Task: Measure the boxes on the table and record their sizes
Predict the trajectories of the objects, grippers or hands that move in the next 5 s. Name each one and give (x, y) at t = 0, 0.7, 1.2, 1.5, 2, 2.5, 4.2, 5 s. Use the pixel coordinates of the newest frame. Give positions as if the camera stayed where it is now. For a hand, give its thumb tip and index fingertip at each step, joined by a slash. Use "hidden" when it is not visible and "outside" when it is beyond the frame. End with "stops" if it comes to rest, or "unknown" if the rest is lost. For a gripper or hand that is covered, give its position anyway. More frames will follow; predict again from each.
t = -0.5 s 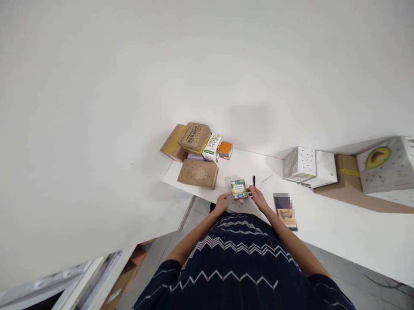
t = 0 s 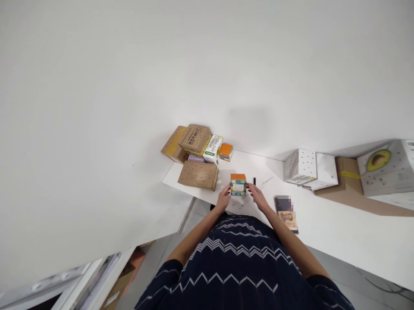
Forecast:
black pen: (254, 182) (252, 187) (264, 182) (245, 187) (242, 188) (243, 187) (258, 186) (258, 186)
smartphone with picture case: (287, 214) (287, 214) (287, 214) (287, 214) (287, 214) (287, 214) hidden (252, 194)
right hand: (250, 184)/(245, 183) (253, 196)/(255, 196) (253, 179)/(254, 179) (238, 185)/(238, 186) stops

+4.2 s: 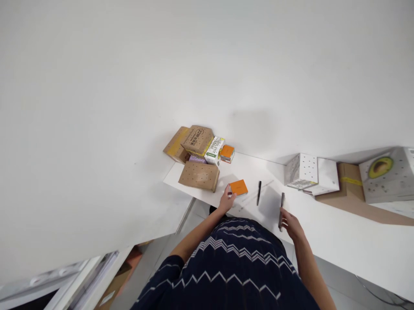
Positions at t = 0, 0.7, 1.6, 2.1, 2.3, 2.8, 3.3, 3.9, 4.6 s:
small orange-topped box: (238, 188) (235, 189) (234, 189) (233, 190) (238, 188) (239, 188) (203, 168) (191, 165) (192, 165)
smartphone with picture case: hidden (253, 197) (242, 201) (247, 198) (264, 199) (284, 210) (288, 216) stops
white avocado Super Meal box: (302, 171) (302, 171) (302, 171) (302, 171) (302, 171) (302, 171) (302, 171) (303, 169) (288, 165)

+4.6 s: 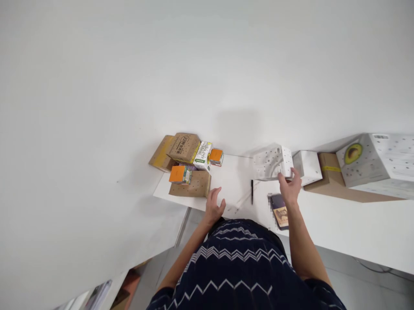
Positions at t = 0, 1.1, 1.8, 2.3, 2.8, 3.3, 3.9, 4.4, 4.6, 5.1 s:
white avocado Super Meal box: (274, 162) (230, 186) (231, 186) (226, 186) (234, 184) (235, 184) (226, 188) stops
left hand: (224, 200)/(221, 188) (223, 193)/(218, 188) (224, 194)/(219, 186) (229, 199)/(228, 183) (229, 200)/(230, 184) (228, 198)/(220, 180) (232, 197)/(224, 182) stops
right hand: (279, 174)/(291, 169) (246, 185)/(245, 185) (247, 185)/(245, 185) (247, 189)/(243, 194) (249, 191)/(245, 194) (248, 192)/(247, 189) (247, 193)/(249, 190) (252, 196)/(253, 198) (254, 187)/(256, 192) (241, 182)/(241, 181)

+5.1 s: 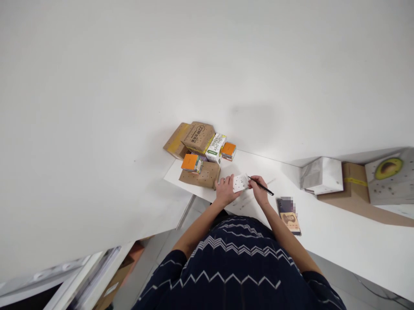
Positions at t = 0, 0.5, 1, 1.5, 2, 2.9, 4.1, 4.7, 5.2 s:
smartphone with picture case: (289, 216) (289, 216) (289, 216) (289, 216) (289, 216) (285, 209) (249, 196) (248, 197) (274, 197)
right hand: (252, 180)/(252, 178) (250, 179)/(249, 180) (249, 179)/(249, 180) (261, 187)/(260, 188) (267, 195)/(271, 194) (283, 203)/(283, 207) (255, 188)/(238, 188) (254, 189)/(237, 189) (278, 192)/(271, 190)

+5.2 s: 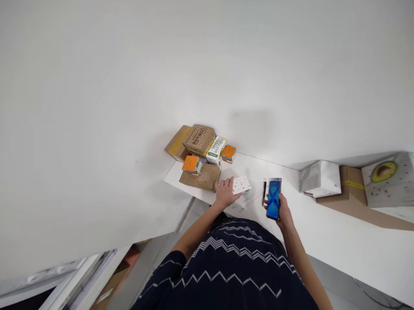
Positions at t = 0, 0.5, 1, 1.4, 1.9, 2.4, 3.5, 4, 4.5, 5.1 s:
smartphone with picture case: (274, 199) (295, 215) (295, 219) (298, 221) stops
white avocado Super Meal box: (237, 185) (237, 187) (215, 171) (204, 165) (206, 165) (203, 168) stops
white chocolate Super Meal box: (321, 179) (321, 179) (321, 179) (321, 179) (321, 176) (309, 176) (250, 183) (248, 188) stops
left hand: (242, 194)/(233, 177) (237, 195)/(234, 177) (217, 178)/(207, 164) (208, 170)/(200, 159) (211, 174)/(207, 165) (237, 193)/(242, 188) (235, 191)/(227, 177) (234, 199)/(235, 183) (230, 199)/(228, 181) (230, 190)/(228, 184)
right hand: (278, 194)/(271, 192) (288, 217)/(302, 214) (292, 214)/(302, 213) (302, 204)/(313, 202) (311, 183)/(336, 184) (311, 185)/(329, 185) (266, 192)/(264, 186) (262, 202)/(261, 187) (255, 198)/(259, 184) (260, 189)/(261, 191)

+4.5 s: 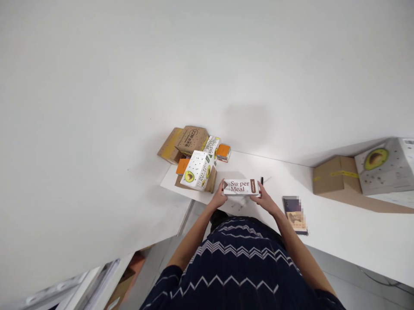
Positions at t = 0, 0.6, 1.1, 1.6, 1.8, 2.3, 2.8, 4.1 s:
black pen: (262, 181) (262, 181) (262, 181) (262, 181) (261, 186) (280, 187) (251, 184) (279, 183)
left hand: (228, 199)/(224, 180) (227, 190)/(224, 184) (227, 189)/(225, 186) (229, 194)/(228, 187) (230, 196)/(230, 189) (242, 203)/(241, 191) (241, 205)/(244, 194) (241, 205)/(245, 194)
right hand: (252, 196)/(256, 181) (256, 187)/(258, 188) (254, 190)/(254, 187) (262, 189)/(263, 186) (261, 192)/(264, 192) (274, 181)/(276, 183) (245, 181)/(245, 181) (270, 181)/(268, 181)

